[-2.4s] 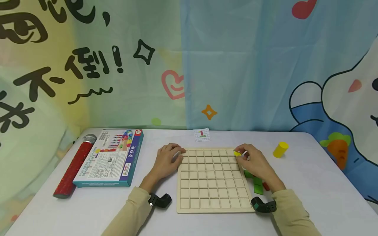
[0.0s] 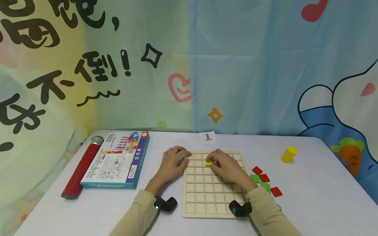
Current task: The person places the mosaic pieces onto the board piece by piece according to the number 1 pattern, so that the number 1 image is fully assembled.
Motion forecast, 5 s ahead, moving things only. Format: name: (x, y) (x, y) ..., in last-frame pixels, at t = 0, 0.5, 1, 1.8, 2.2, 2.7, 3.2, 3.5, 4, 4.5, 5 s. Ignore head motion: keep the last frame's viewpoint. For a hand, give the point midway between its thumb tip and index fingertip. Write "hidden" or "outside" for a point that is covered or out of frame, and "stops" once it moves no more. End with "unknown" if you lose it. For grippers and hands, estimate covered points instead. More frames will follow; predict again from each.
left hand: (194, 156) (194, 156) (194, 156) (194, 156) (194, 155) (194, 156) (194, 155) (194, 156) (194, 155) (198, 157) (208, 168)
right hand: (213, 162) (211, 162) (211, 162) (223, 162) (232, 162) (252, 160) (259, 167) (259, 168) (259, 169) (260, 168) (261, 166)

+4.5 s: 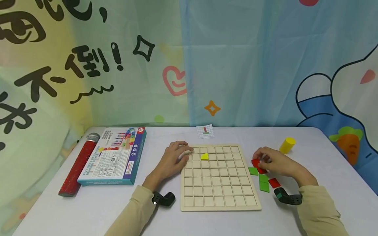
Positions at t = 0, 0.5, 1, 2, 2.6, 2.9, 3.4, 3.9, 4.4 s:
red square mosaic tile: (256, 163) (256, 162) (252, 159) (238, 156) (230, 156) (225, 156) (218, 157) (214, 157) (213, 157)
left hand: (195, 152) (206, 162) (195, 150) stops
right hand: (258, 161) (259, 158) (257, 155) (242, 153) (235, 152) (230, 153) (223, 153) (220, 153) (218, 152)

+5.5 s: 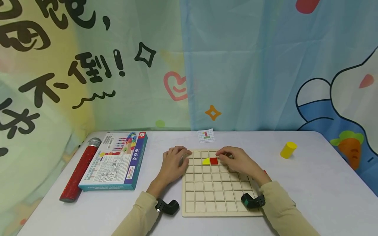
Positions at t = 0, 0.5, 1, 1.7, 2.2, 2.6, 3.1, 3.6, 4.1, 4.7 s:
red square mosaic tile: (265, 172) (265, 172) (265, 172) (265, 172) (262, 174) (263, 174) (262, 170) (261, 169) (257, 167) (249, 168)
right hand: (222, 155) (233, 157) (247, 159) (262, 166) (266, 170) (267, 172) (267, 171) (266, 170) (262, 168) (254, 168)

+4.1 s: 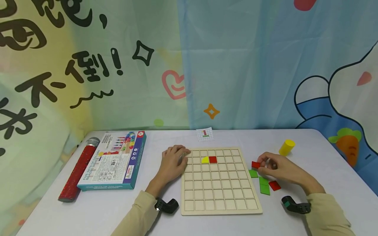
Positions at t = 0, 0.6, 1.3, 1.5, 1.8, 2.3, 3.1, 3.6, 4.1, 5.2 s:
red square mosaic tile: (256, 165) (247, 166) (239, 165) (237, 165) (234, 165) (232, 163) (222, 165) (217, 166) (215, 167) (214, 167)
right hand: (261, 166) (253, 166) (244, 165) (242, 165) (240, 164) (238, 163) (228, 164) (223, 164) stops

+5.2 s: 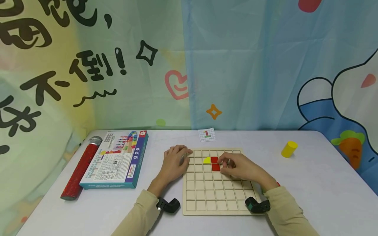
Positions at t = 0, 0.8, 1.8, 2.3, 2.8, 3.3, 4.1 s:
red square mosaic tile: (278, 184) (278, 184) (278, 184) (278, 184) (277, 183) (277, 180) (267, 172)
right hand: (223, 166) (237, 164) (255, 169) (268, 176) (276, 176) (276, 180) (269, 172)

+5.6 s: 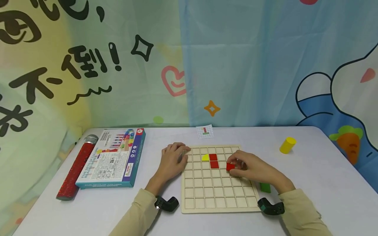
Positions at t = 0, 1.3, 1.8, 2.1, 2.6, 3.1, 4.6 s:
red square mosaic tile: (230, 168) (215, 172) stops
green square mosaic tile: (254, 172) (254, 172) (254, 172) (254, 172) (254, 172) (254, 171) (244, 161)
right hand: (232, 167) (219, 171) (227, 165) (239, 162) (253, 165) (256, 170) (246, 161)

